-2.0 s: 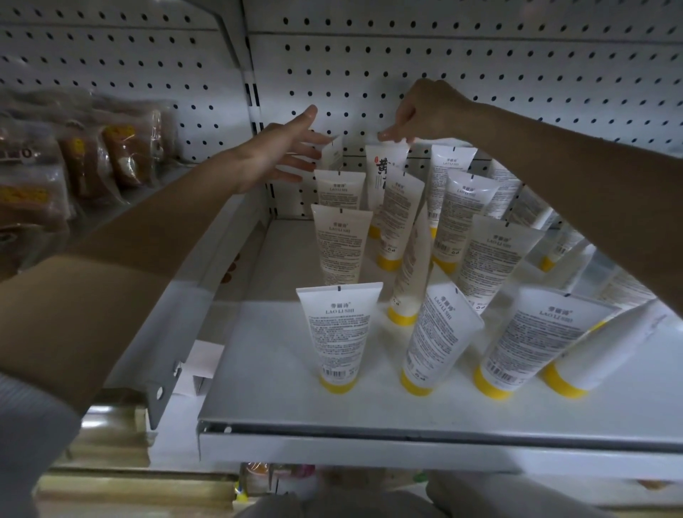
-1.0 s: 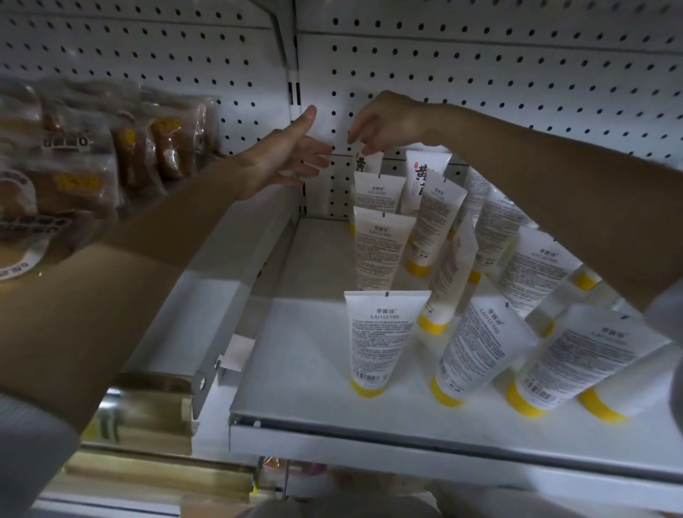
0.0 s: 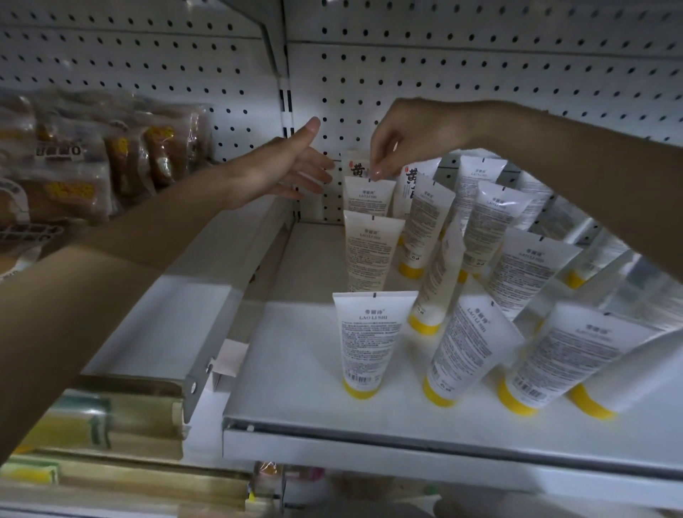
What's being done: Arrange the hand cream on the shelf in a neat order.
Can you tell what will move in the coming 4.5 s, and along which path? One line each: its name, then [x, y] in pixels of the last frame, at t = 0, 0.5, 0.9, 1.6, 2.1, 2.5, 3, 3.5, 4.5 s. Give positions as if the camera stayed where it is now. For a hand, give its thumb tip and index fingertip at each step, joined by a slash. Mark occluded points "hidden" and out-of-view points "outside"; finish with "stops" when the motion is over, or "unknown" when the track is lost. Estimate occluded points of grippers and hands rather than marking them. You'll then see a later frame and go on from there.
white hand cream tube with yellow cap: [425, 225] [425, 225] [425, 225] [425, 225] [425, 225] [417, 228] [421, 229] [424, 226] [452, 248]
left hand: [316, 117]/[338, 168] [319, 133]/[342, 185] [328, 144]/[350, 198] [324, 140]/[353, 195] [342, 138]/[346, 157] [376, 180]/[376, 183] [376, 176]/[372, 186] [375, 175]/[369, 187] [343, 223]/[356, 222]
right hand: [372, 176]/[377, 176] [370, 187]/[361, 182] [356, 191]/[347, 178] [359, 183]/[371, 178] [416, 159]/[418, 158] [424, 190]/[421, 193] [411, 194]/[425, 191] [426, 187]/[439, 185] [362, 223]/[355, 224]

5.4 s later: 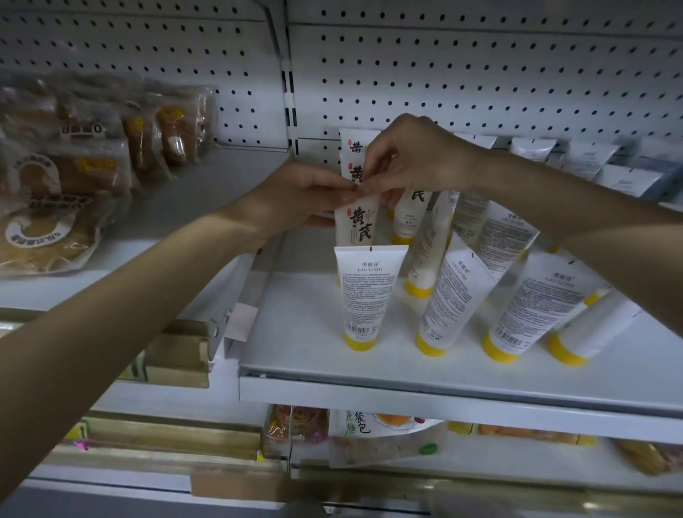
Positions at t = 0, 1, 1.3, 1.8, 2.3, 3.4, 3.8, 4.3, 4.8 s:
white hand cream tube with yellow cap: [431, 245] [432, 243] [431, 241] [432, 229] stops
white hand cream tube with yellow cap: [366, 297] [366, 297] [366, 297] [366, 297] [365, 295] [351, 292] [355, 291] [352, 291] [347, 290]
white hand cream tube with yellow cap: [452, 297] [452, 297] [452, 297] [452, 297] [452, 297] [452, 297] [452, 297] [450, 302] [432, 299]
left hand: [353, 195]/[366, 191] [368, 186]/[379, 175] [364, 187]/[382, 177] [360, 137]/[373, 131] [329, 282]/[321, 281] [344, 289]/[351, 270] [354, 303]/[354, 278] [349, 303]/[354, 275] [344, 304]/[349, 276]
right hand: [355, 195]/[364, 189] [438, 205]/[436, 201] [435, 204]/[435, 198] [443, 176]/[439, 174] [389, 253]/[389, 253] [342, 258]/[350, 251] [379, 250]/[366, 228] [481, 297]/[450, 270] [440, 268]/[429, 265]

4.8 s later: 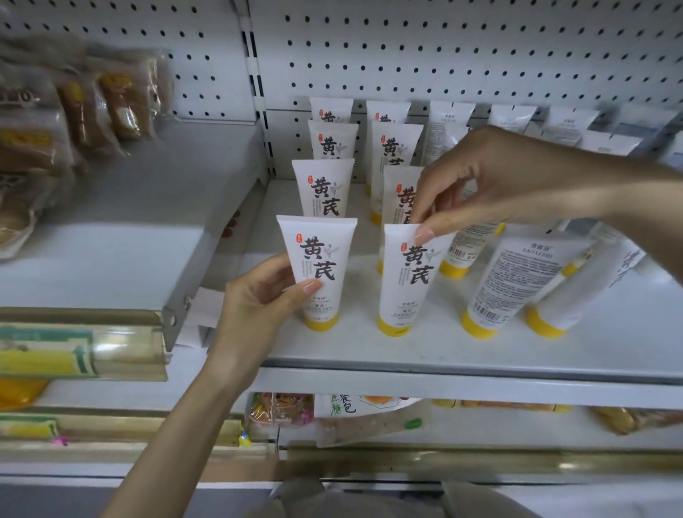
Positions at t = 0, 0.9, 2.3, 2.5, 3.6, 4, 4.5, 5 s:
white hand cream tube with yellow cap: [456, 139] [456, 139] [456, 139] [456, 139] [456, 139] [456, 139] [492, 138] [484, 156]
left hand: [315, 285]/[319, 255] [321, 112]/[317, 85] [433, 133]/[413, 117] [430, 130]/[412, 115] [432, 119]/[420, 118] [453, 85]/[434, 93] [457, 87]/[447, 102] [464, 91]/[441, 113]
right hand: [411, 241]/[401, 239] [442, 169]/[424, 184] [445, 99]/[438, 102] [449, 99]/[441, 99] [449, 107]/[458, 106] [466, 74]/[474, 77] [477, 123]/[472, 129] [481, 135]/[465, 129]

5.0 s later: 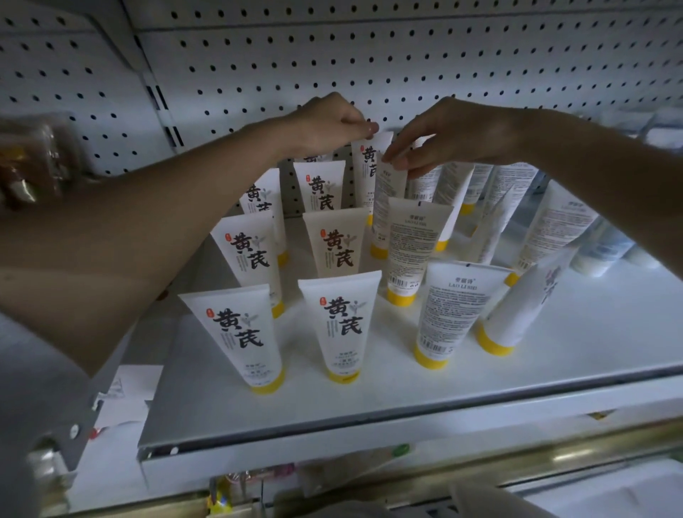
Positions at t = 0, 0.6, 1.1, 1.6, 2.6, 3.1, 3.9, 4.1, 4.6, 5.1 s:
white hand cream tube with yellow cap: [369, 164] [370, 150] stops
white hand cream tube with yellow cap: [387, 200] [379, 209] [381, 205] [386, 186] stops
white hand cream tube with yellow cap: [450, 313] [450, 313] [450, 313] [450, 313] [450, 313] [450, 313] [447, 319] [445, 333] [433, 330] [427, 320]
left hand: [377, 124]/[362, 144] [345, 141]/[342, 156] [344, 147]/[342, 159] [350, 209]/[352, 205] [337, 220]/[337, 211] [342, 206]/[345, 190] [357, 297]/[347, 307] [356, 294]/[353, 304] [353, 297]/[361, 298] [371, 284]/[374, 277]
right hand: [399, 166]/[385, 160] [375, 172]/[383, 166] [387, 166]/[394, 158] [407, 220]/[397, 214] [405, 219]/[406, 210] [401, 210]/[413, 207] [468, 303]/[445, 285] [485, 347]/[432, 288] [439, 309]/[445, 290] [431, 281]/[438, 271]

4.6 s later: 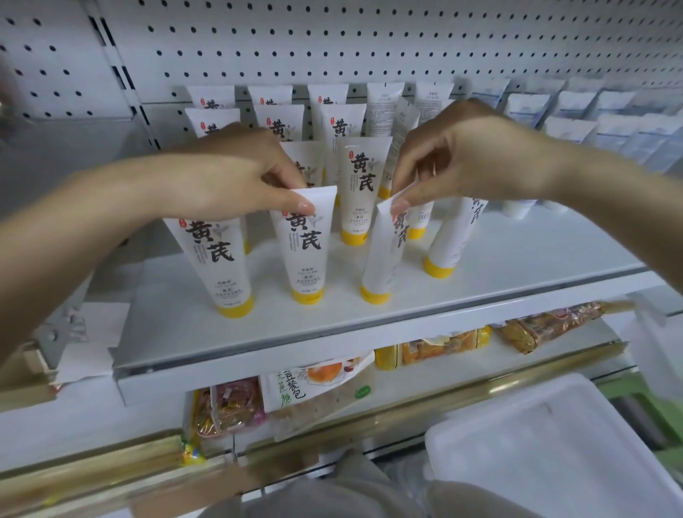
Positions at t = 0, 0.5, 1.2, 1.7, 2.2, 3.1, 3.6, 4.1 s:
white hand cream tube with yellow cap: [430, 174] [430, 174] [430, 174] [430, 174] [430, 174] [426, 185] [430, 192] [431, 190]
left hand: [316, 208]/[323, 214] [331, 194]/[334, 195] [416, 207]/[385, 211] [424, 206]/[390, 211] [404, 107]/[404, 113] [394, 149]/[368, 160] [382, 119]/[385, 130] [384, 84]/[373, 83]
right hand: [388, 212]/[393, 201] [381, 193]/[388, 187] [467, 194]/[467, 186] [469, 196]/[470, 193] [456, 107]/[449, 120] [438, 152]/[409, 133] [449, 152]/[424, 151] [419, 112]/[399, 98]

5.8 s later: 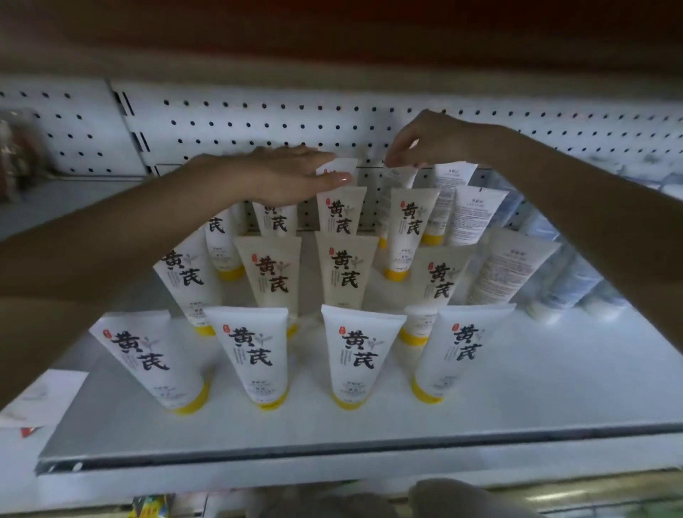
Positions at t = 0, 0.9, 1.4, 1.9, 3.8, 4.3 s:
white hand cream tube with yellow cap: [395, 186] [385, 199] [384, 196] [387, 213] stops
white hand cream tube with yellow cap: [447, 195] [447, 195] [447, 195] [464, 204] [452, 200] [453, 199]
left hand: [345, 170]/[334, 148] [345, 177]/[335, 156] [358, 172]/[343, 152] [409, 173]/[395, 152] [414, 166]/[405, 154] [420, 188]/[411, 189]
right hand: [383, 167]/[387, 168] [382, 168]/[389, 163] [389, 167]/[391, 159] [455, 165]/[460, 168] [450, 170]/[459, 166] unknown

